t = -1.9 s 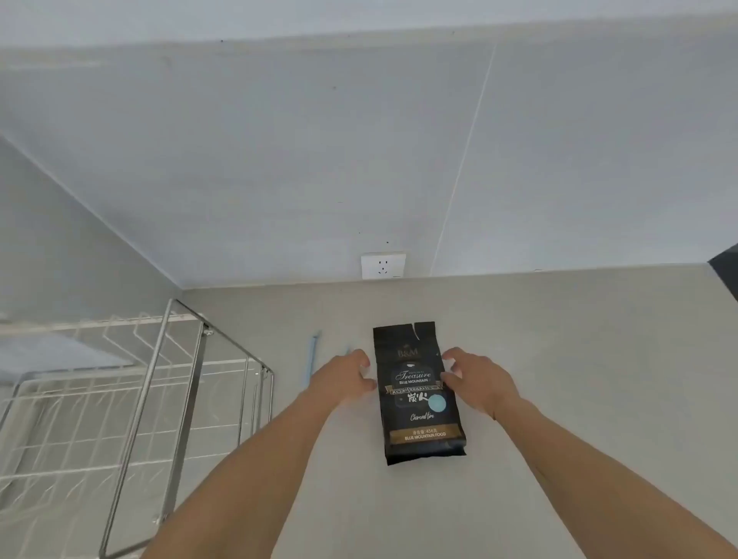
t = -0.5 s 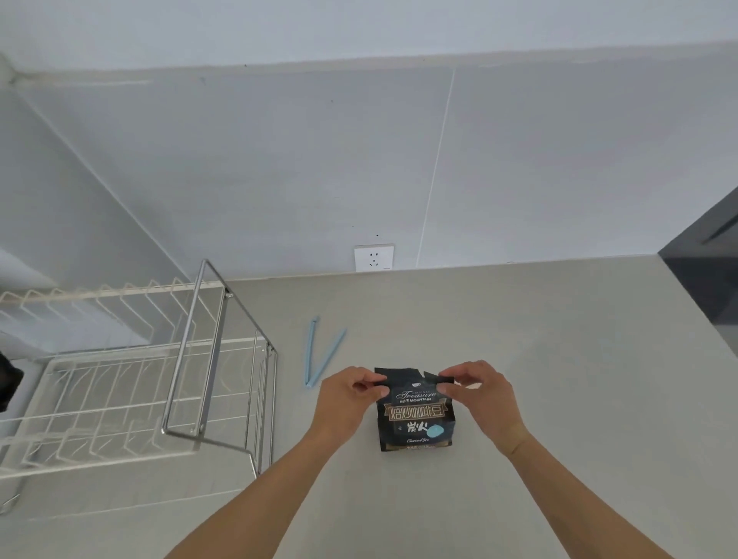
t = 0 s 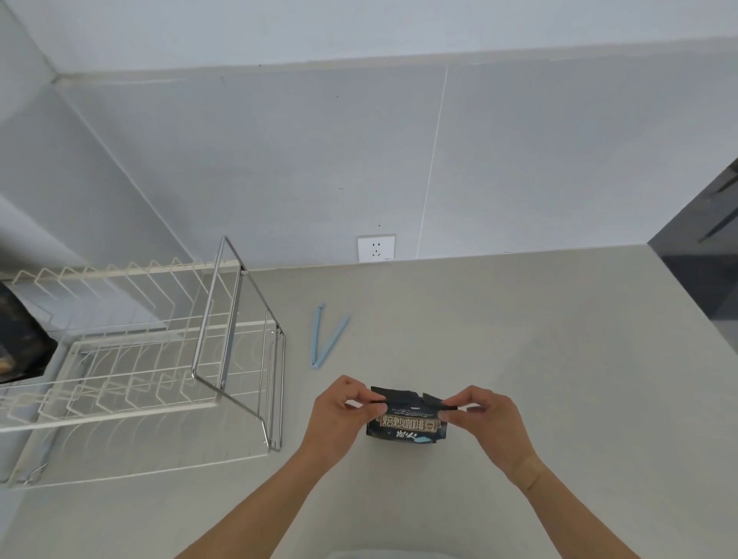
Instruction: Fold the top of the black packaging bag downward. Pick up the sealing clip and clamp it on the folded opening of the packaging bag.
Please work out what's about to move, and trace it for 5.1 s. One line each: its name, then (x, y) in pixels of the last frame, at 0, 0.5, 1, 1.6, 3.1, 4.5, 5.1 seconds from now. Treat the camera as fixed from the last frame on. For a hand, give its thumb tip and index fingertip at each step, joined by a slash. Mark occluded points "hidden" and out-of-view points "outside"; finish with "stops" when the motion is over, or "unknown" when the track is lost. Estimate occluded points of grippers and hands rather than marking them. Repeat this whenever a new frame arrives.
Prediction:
black coffee bag: (407, 417) (396, 444) (401, 446) (398, 445) (398, 439) (401, 443) (410, 444)
light blue sealing clip: (326, 340) (326, 340) (326, 340) (326, 340) (331, 362) (409, 431) (415, 433)
left hand: (381, 411)/(380, 406) (379, 443)/(381, 435) (396, 426)/(377, 432) (368, 436)/(367, 429) (318, 384)/(319, 382) (369, 436)/(364, 419) (407, 440)/(408, 407)
right hand: (440, 417)/(444, 412) (407, 446)/(402, 438) (407, 434)/(423, 440) (424, 445)/(423, 432) stops

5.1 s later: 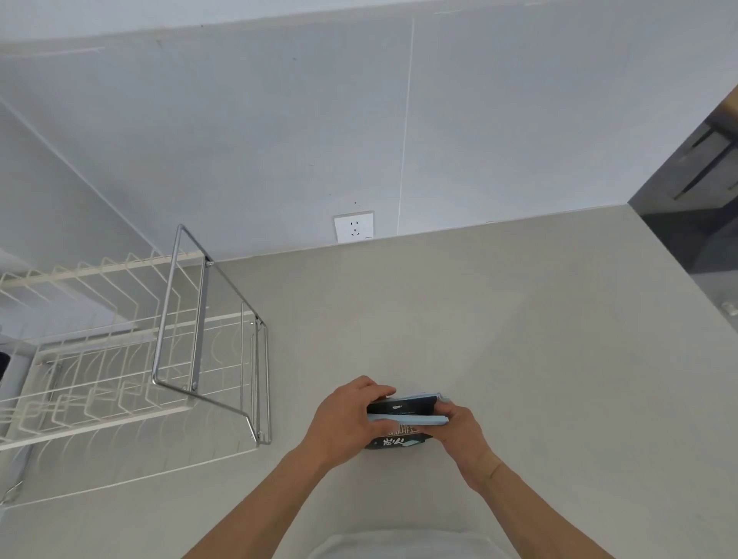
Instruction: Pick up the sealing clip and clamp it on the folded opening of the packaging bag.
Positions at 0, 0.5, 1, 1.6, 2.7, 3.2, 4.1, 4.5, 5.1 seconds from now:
black coffee bag: (401, 424) (401, 426) (401, 427) (400, 426) (405, 428) (391, 425) (372, 434) (376, 434) (370, 439)
light blue sealing clip: (406, 411) (412, 417) (415, 418) (411, 417) (417, 421) (395, 422) (354, 430) (358, 431) (347, 441)
left hand: (397, 421)/(397, 388) (393, 420)/(396, 403) (389, 421)/(396, 403) (390, 419)/(393, 399) (404, 408)/(411, 410) (361, 424)/(365, 404) (359, 417)/(362, 404) (355, 422)/(357, 411) (348, 443)/(348, 433)
right hand: (410, 424)/(410, 407) (425, 420)/(427, 398) (425, 419)/(429, 404) (422, 417)/(429, 401) (411, 422)/(413, 409) (411, 423)/(409, 400) (363, 410)/(360, 412) (368, 414)/(362, 416) (376, 438)/(373, 430)

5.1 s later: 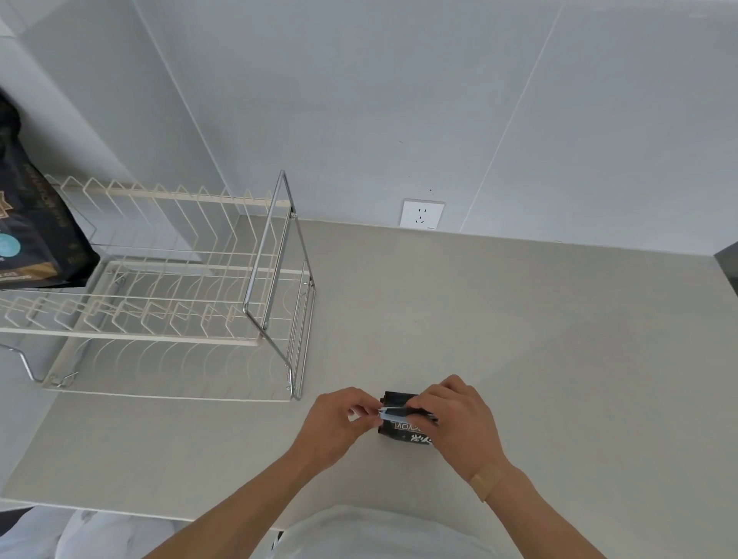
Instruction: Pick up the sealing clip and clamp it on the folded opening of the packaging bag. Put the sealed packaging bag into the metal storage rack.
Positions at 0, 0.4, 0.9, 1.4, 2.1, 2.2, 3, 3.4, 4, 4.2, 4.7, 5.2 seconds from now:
black coffee bag: (404, 422) (406, 420) (425, 418) (447, 427) (432, 425) (430, 422) (414, 420) (391, 439) (398, 431) (408, 417) (446, 330) (317, 199)
light blue sealing clip: (395, 416) (399, 413) (431, 415) (460, 421) (443, 420) (440, 420) (420, 415) (396, 438) (405, 423) (416, 409) (463, 312) (339, 158)
left hand: (381, 420)/(384, 410) (384, 415)/(385, 409) (396, 414)/(402, 388) (460, 410)/(459, 405) (440, 408)/(443, 402) (428, 414)/(433, 395) (389, 446)/(394, 394) (367, 466)/(368, 409) (371, 455)/(371, 399) (375, 441)/(375, 383) (382, 384)/(382, 314) (239, 286)/(231, 199)
right hand: (410, 423)/(409, 414) (409, 412)/(408, 409) (448, 428)/(451, 402) (451, 425)/(457, 409) (444, 424)/(447, 410) (444, 430)/(450, 407) (428, 455)/(438, 405) (409, 479)/(416, 421) (414, 468)/(424, 416) (423, 456)/(434, 400) (460, 394)/(484, 334) (328, 301)/(381, 199)

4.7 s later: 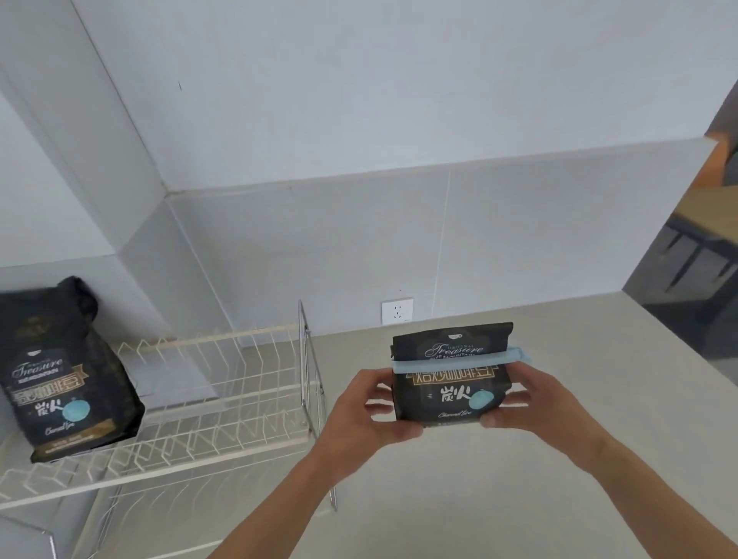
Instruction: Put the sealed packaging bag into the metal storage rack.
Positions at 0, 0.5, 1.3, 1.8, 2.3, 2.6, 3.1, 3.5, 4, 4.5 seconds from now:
black coffee bag: (451, 378) (360, 306) (153, 380) (175, 399) (164, 399) (171, 386) (186, 365) (190, 365) (200, 361) (186, 366)
light blue sealing clip: (458, 362) (368, 282) (159, 363) (180, 386) (174, 386) (179, 373) (194, 353) (203, 352) (211, 348) (198, 349)
left hand: (419, 434)/(404, 380) (317, 372)/(304, 318) (122, 431)/(123, 378) (136, 434)/(143, 382) (132, 377)/(139, 365) (141, 358)/(145, 351) (155, 343)/(162, 331) (166, 355)/(179, 336) (174, 350)/(183, 332) (165, 355)/(180, 328)
right hand: (477, 424)/(477, 374) (383, 360)/(394, 298) (172, 411)/(187, 348) (190, 418)/(210, 366) (194, 421)/(211, 369) (199, 406)/(218, 360) (213, 386)/(229, 341) (215, 388)/(225, 343) (224, 380)/(239, 340) (205, 382)/(222, 348)

